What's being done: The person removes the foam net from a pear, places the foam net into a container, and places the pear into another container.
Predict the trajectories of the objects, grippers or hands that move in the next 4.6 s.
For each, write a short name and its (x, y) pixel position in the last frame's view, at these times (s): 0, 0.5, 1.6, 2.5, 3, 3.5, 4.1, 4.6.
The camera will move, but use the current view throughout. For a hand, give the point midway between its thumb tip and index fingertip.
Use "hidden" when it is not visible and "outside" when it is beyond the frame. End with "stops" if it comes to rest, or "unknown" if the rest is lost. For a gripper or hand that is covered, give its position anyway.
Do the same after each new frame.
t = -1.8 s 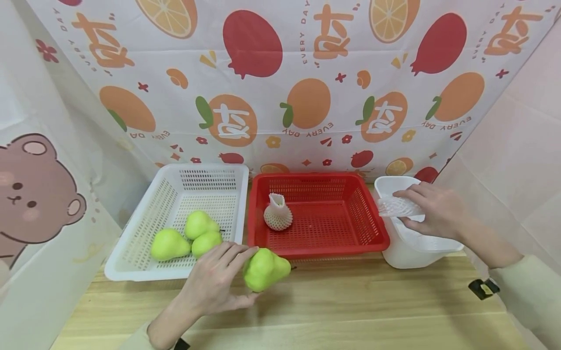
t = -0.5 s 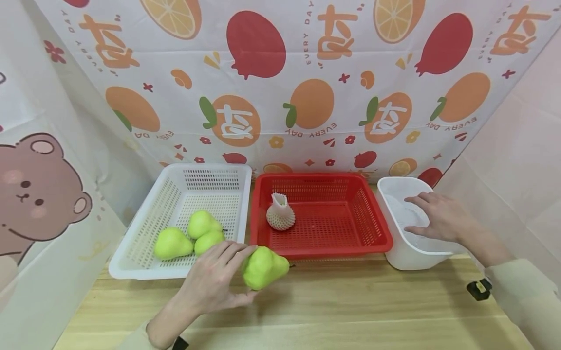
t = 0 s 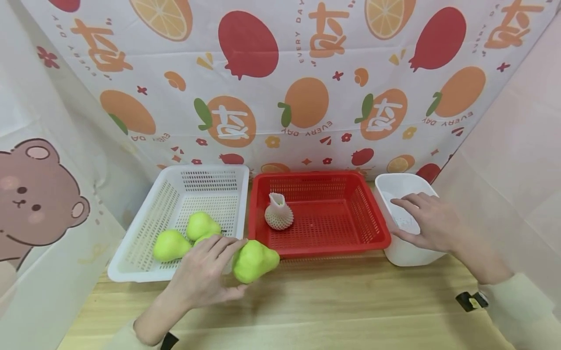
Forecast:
green pear: (254, 262) (240, 252) (211, 217) (194, 197) (187, 200) (186, 205) (183, 215) (177, 222)
left hand: (230, 263) (215, 251) (188, 220) (173, 199) (168, 202) (167, 208) (163, 207) (185, 201)
right hand: (379, 218) (364, 226) (341, 248) (337, 251) stops

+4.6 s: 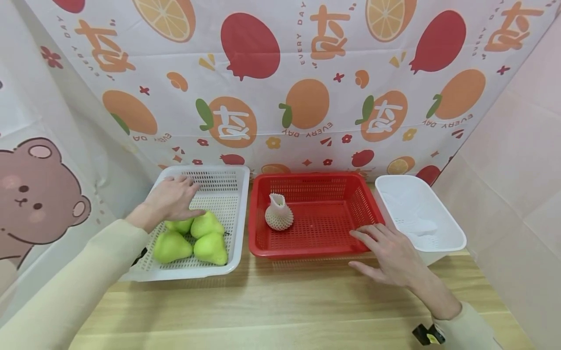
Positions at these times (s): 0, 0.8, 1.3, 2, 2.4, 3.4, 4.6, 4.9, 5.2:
left hand: (185, 201) (226, 206) (236, 214) (235, 232) (235, 240) (234, 262) stops
right hand: (335, 250) (333, 251) (330, 251) (316, 245) (309, 239) (282, 210) (265, 215) (262, 218) (261, 221)

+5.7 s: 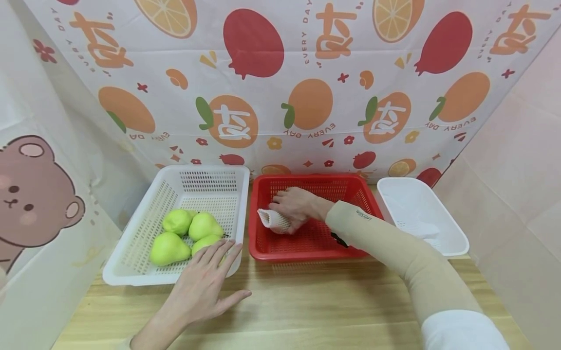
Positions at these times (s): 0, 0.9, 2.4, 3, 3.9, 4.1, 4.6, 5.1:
green pear: (279, 221) (287, 207) (311, 253) (310, 288) (310, 311) stops
white foam net: (274, 220) (284, 206) (311, 253) (311, 288) (310, 311) stops
left hand: (231, 269) (232, 269) (233, 271) (234, 273) (236, 275) (236, 275) (236, 276) (241, 279)
right hand: (264, 222) (272, 208) (296, 254) (294, 288) (294, 312) stops

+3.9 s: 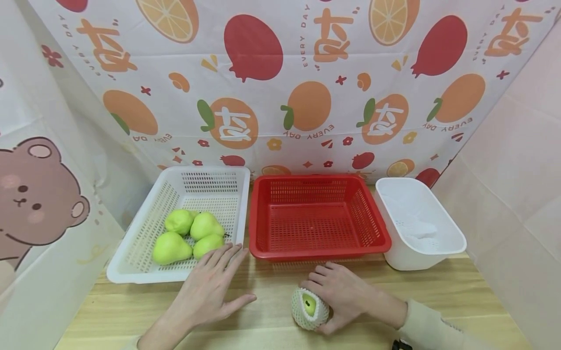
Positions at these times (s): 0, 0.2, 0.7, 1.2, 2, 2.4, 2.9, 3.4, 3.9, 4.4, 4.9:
green pear: (309, 308) (310, 310) (309, 312) (310, 309) (302, 290) (299, 286) (296, 286) (296, 286) (292, 282) stops
white foam net: (309, 308) (310, 310) (309, 312) (310, 309) (307, 290) (305, 287) (304, 286) (305, 286) (303, 283) stops
left hand: (237, 273) (236, 273) (237, 274) (242, 277) (260, 290) (269, 291) (276, 286) (276, 286) (272, 283) (268, 280) (268, 278)
right hand: (294, 310) (294, 312) (294, 314) (294, 312) (286, 295) (282, 291) (280, 289) (281, 289) (286, 286) (294, 283) (285, 279)

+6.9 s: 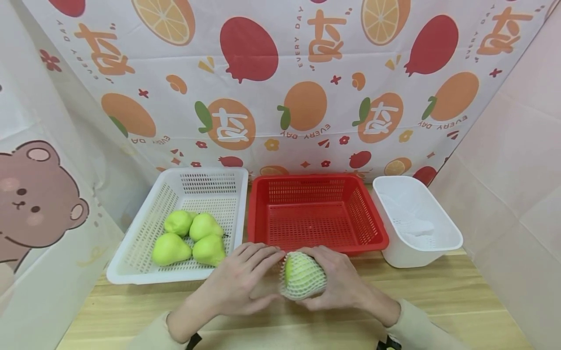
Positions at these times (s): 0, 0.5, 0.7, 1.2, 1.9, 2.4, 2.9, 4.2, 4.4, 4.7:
green pear: (303, 275) (303, 278) (301, 279) (298, 281) (294, 280) (289, 278) (282, 277) (276, 279) stops
white foam net: (304, 276) (304, 278) (303, 280) (300, 281) (300, 281) (308, 278) (325, 274) (374, 210) (381, 200) (393, 187)
left hand: (269, 275) (268, 278) (270, 280) (272, 279) (270, 282) (265, 279) (258, 276) (252, 279) stops
right hand: (282, 279) (281, 281) (279, 282) (275, 283) (276, 283) (287, 282) (309, 276) (363, 212) (370, 202) (381, 189)

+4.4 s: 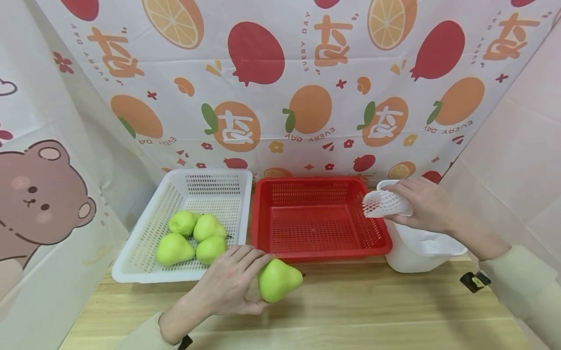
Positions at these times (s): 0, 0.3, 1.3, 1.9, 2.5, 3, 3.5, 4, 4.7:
green pear: (279, 280) (278, 280) (279, 280) (278, 280) (278, 279) (275, 277) (265, 271) (250, 263) (219, 242)
white foam net: (386, 203) (398, 190) (402, 190) (401, 194) (405, 203) stops
left hand: (255, 280) (255, 280) (255, 280) (256, 281) (254, 281) (251, 278) (241, 272) (226, 263) (196, 244)
right hand: (374, 205) (385, 193) (391, 192) (389, 195) (390, 196) (388, 194) (376, 203) (363, 220) (343, 245)

